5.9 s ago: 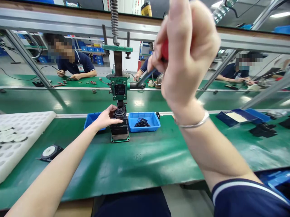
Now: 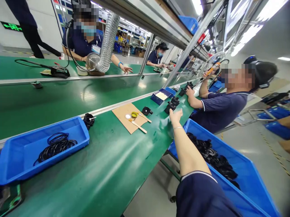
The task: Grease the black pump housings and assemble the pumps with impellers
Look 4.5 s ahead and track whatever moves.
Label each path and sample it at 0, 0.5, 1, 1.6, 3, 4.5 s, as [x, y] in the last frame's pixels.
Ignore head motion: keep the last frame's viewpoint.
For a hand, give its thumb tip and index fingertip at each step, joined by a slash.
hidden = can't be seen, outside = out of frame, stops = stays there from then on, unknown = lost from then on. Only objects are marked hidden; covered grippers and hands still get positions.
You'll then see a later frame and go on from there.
black pump cover with shaft: [89, 120] [89, 120] [98, 127] [105, 139] outside outside
right hand: [170, 107]/[174, 106] [94, 118]/[92, 111] [86, 120]/[88, 118] [102, 141]/[101, 134] outside outside

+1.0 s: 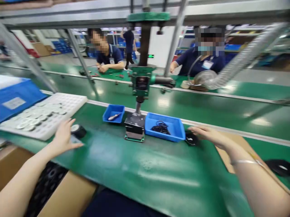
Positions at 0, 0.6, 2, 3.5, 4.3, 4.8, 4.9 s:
black pump body with white impeller: [78, 131] [115, 150] [135, 169] [129, 169] [132, 151] [137, 114] [137, 114]
black pump cover with shaft: [192, 138] [192, 152] [139, 155] [141, 165] [134, 151] [139, 108] [139, 109]
left hand: [84, 137]/[75, 118] [115, 157]/[118, 140] [134, 176]/[132, 146] [132, 174]/[136, 157] [130, 157]/[131, 141] [139, 118]/[136, 107] [139, 118]/[136, 107]
right hand: [191, 128]/[192, 127] [198, 154]/[195, 146] [137, 150]/[138, 147] [132, 168]/[136, 162] [142, 140]/[146, 131] unknown

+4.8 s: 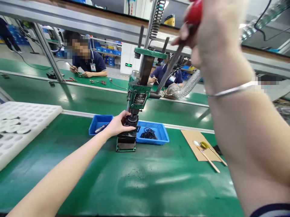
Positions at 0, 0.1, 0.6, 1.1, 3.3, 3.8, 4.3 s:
press lever with red handle: [194, 15] [199, 26] [233, 98] [249, 81] hidden hidden hidden

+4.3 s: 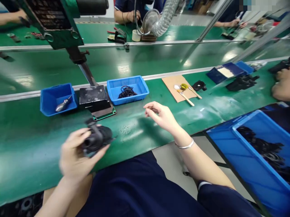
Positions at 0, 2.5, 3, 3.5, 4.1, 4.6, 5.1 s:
bunch of four black pump housings: hidden hidden hidden [33, 216] [33, 216] [44, 204] outside

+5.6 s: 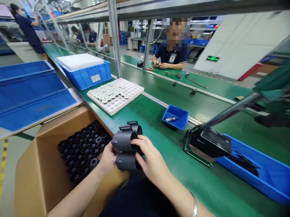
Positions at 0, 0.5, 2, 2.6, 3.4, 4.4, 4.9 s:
bunch of four black pump housings: [127, 146] [151, 140] [168, 153] [144, 135] [146, 136] [126, 116] [126, 116]
pair of black pump housings: hidden hidden hidden hidden hidden [93, 151] [92, 167]
left hand: [128, 154]/[124, 142] [119, 146]/[118, 139] [152, 154]/[166, 148] [146, 137]/[149, 132] [140, 135]/[152, 137] [116, 112]/[120, 102] [97, 163]/[97, 159]
right hand: [137, 152]/[129, 144] [154, 143]/[148, 145] [170, 161]/[169, 153] [178, 160]/[174, 161] [174, 160]/[170, 161] [169, 162]/[168, 162] unknown

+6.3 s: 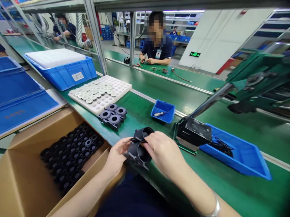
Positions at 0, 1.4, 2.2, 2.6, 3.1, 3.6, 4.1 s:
bunch of four black pump housings: [112, 116] [112, 116] [112, 115] [124, 124] [131, 127] stops
pair of black pump housings: [140, 148] [133, 124] [123, 123] [138, 134] [149, 137] stops
left hand: [133, 150]/[131, 139] [127, 123]/[135, 122] [111, 128]/[118, 108] [124, 140]/[129, 117] [78, 118]/[71, 110] [96, 142]/[94, 139] [96, 144]/[94, 141]
right hand: [143, 143]/[145, 146] [154, 139]/[152, 132] [119, 132]/[120, 114] [131, 141]/[131, 125] [128, 176]/[119, 173] [122, 167]/[117, 164] [124, 167]/[118, 165]

